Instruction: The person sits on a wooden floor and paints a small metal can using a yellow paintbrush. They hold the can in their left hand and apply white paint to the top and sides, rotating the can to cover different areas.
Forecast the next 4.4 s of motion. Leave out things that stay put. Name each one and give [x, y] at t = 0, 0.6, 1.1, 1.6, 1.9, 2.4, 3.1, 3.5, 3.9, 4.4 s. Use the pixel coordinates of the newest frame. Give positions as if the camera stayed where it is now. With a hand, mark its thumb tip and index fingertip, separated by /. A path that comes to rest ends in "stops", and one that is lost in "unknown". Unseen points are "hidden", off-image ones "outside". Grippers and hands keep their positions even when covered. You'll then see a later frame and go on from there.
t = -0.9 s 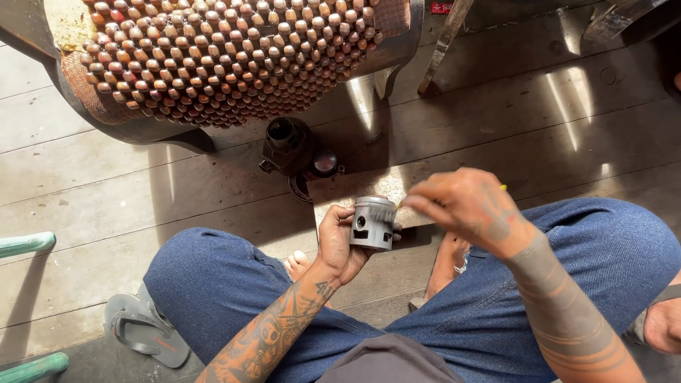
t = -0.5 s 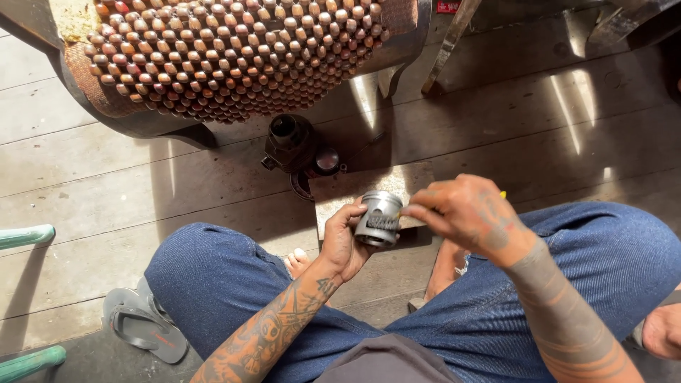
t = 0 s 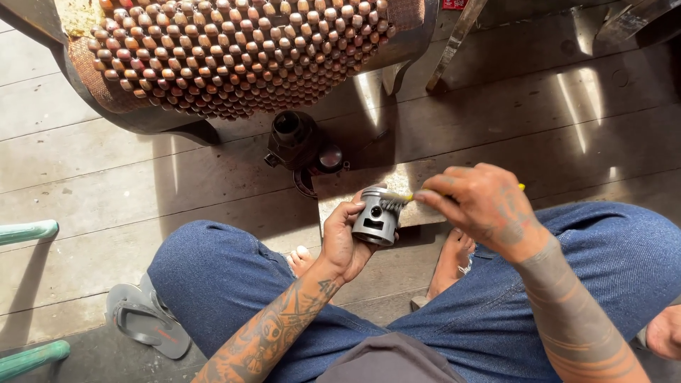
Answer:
silver metal piston (can-shaped): [377, 218] [381, 215] [388, 220] [389, 219] [386, 221] [389, 219] [396, 230] [396, 226] [393, 223] [388, 220]
small yellow-handled brush: [404, 198] [399, 197] [407, 196] [412, 194] [413, 197] [414, 196] [403, 211] [407, 205] [404, 216] [407, 209]
left hand: [362, 203]/[380, 187] [366, 218]/[376, 182] [375, 224]/[385, 183] [370, 219]/[391, 186] [366, 218]/[393, 186] [369, 222]/[386, 187] [397, 242]/[396, 195] [379, 229]/[392, 193] [367, 220]/[389, 194] [360, 211]/[383, 189]
right hand: [418, 192]/[425, 193] [414, 192]/[425, 195] [421, 193]/[431, 196] [427, 191]/[437, 196] [427, 193]/[437, 199] [429, 191]/[441, 197] [416, 206]/[428, 212] [423, 201]/[435, 205] [417, 213]/[430, 215] [423, 206]/[435, 209]

